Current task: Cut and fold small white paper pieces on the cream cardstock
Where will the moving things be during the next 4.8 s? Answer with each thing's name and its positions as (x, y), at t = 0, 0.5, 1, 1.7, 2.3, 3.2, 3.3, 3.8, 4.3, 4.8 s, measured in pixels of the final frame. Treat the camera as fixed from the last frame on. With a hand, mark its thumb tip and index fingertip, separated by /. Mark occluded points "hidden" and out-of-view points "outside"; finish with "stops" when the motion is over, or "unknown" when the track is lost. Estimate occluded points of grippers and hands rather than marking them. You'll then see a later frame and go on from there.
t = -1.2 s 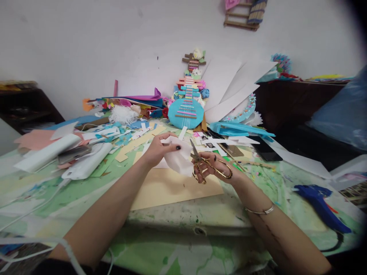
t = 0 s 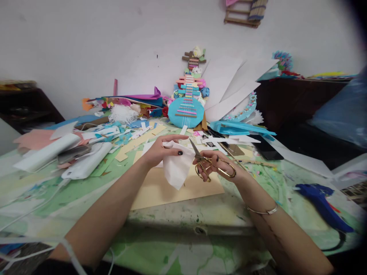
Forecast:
left hand: (182, 153)/(185, 140) (181, 154)/(186, 143) (181, 153)/(178, 152) (180, 152)/(171, 147) (181, 152)/(171, 147) (182, 155)/(172, 150) stops
right hand: (213, 158)/(196, 164) (214, 161)/(196, 166) (215, 163)/(195, 166) (214, 159)/(196, 168) (218, 157)/(198, 168) (222, 153)/(195, 166) (222, 153)/(196, 166) (222, 151)/(196, 169) (219, 157)/(200, 168) (220, 158)/(199, 166)

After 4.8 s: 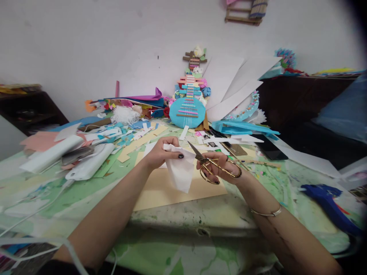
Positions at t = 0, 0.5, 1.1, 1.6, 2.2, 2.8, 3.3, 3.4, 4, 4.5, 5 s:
thin white paper piece: (181, 167) (177, 168) (177, 167) (177, 168) (176, 169) (174, 170) (170, 166) (170, 166) (177, 173) (177, 173) (176, 170)
left hand: (183, 156)/(173, 151) (181, 156)/(183, 149) (181, 155)/(180, 153) (182, 157)/(181, 155) (183, 157)/(181, 156) (182, 157)/(182, 152) (172, 153)/(176, 144) (171, 151)/(174, 145) (179, 157)/(180, 155) (180, 159)/(181, 157) (177, 153)/(178, 151)
right hand: (222, 158)/(201, 166) (214, 166)/(201, 167) (214, 168)/(200, 169) (212, 170)/(200, 169) (209, 171)/(200, 170) (209, 172)/(200, 169) (211, 169)/(201, 168) (211, 169)/(201, 169) (210, 169)/(198, 173) (211, 167)/(198, 174) (205, 170)/(199, 171)

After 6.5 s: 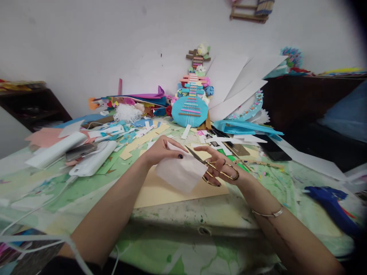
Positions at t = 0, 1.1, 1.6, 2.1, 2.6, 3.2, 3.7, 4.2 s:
left hand: (183, 156)/(186, 152) (185, 158)/(183, 159) (180, 153)/(182, 147) (184, 155)/(184, 153) (184, 155)/(184, 154) (182, 152)/(181, 151) (185, 157)/(186, 154) (185, 155)/(188, 148)

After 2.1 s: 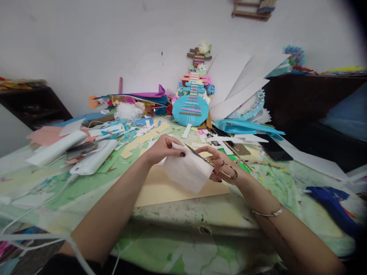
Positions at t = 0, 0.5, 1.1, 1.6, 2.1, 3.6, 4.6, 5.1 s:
left hand: (185, 154)/(185, 152) (185, 154)/(184, 154) (183, 151)/(182, 150) (186, 156)/(187, 153) (186, 154)/(189, 147) (185, 149)/(188, 136) (187, 150)/(188, 148) (186, 150)/(186, 147)
right hand: (210, 168)/(198, 155) (210, 166)/(198, 155) (208, 166)/(199, 154) (209, 166)/(197, 156) (211, 167)/(195, 155) (209, 159)/(197, 154) (212, 158)/(196, 152) (209, 163)/(197, 152)

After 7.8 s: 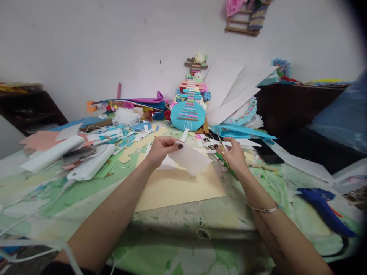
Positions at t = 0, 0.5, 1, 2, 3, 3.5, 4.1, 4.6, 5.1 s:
gold-handled scissors: (223, 150) (231, 139) (230, 146) (224, 149) (211, 161) (211, 163) (212, 162) (210, 162) (207, 163)
thin white paper piece: (190, 159) (171, 150) (184, 171) (183, 176) (187, 176) (187, 180) (186, 173) (180, 165) (179, 165)
left hand: (181, 146)/(182, 143) (178, 144)/(180, 143) (183, 157)/(188, 156) (183, 162)/(180, 157) (194, 163)/(196, 165) (194, 166)/(192, 165) (194, 163)/(180, 159) (188, 152)/(172, 151) (186, 152)/(171, 151)
right hand: (214, 146)/(223, 140) (219, 142)/(229, 136) (225, 143)/(231, 135) (216, 147)/(220, 147) (201, 165)/(208, 161) (203, 165)/(206, 159) (202, 165)/(207, 159) (200, 166)/(206, 161) (198, 168)/(203, 161)

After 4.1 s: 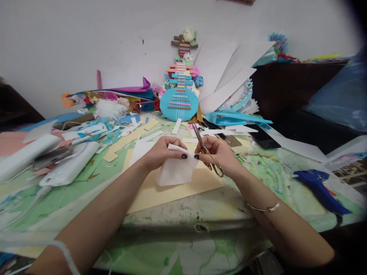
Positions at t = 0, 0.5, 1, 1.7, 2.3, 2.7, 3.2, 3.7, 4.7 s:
gold-handled scissors: (207, 154) (205, 153) (201, 155) stops
thin white paper piece: (178, 167) (172, 159) (170, 159) (170, 160) (169, 161) (169, 160) (169, 160) (169, 160) (171, 163)
left hand: (187, 156)/(172, 153) (179, 144)/(162, 144) (177, 144)/(160, 145) (177, 146)/(161, 147) (177, 146)/(161, 147) (177, 145)/(161, 146) (177, 145)/(161, 146) (176, 145)/(160, 146) (179, 151)/(165, 150)
right hand: (196, 157)/(201, 150) (194, 158)/(201, 153) (192, 160)/(197, 152) (193, 158)/(198, 152) (193, 158)/(198, 153) (194, 158)/(198, 153) (194, 159)/(197, 154) (193, 161)/(198, 156) (191, 164)/(197, 156)

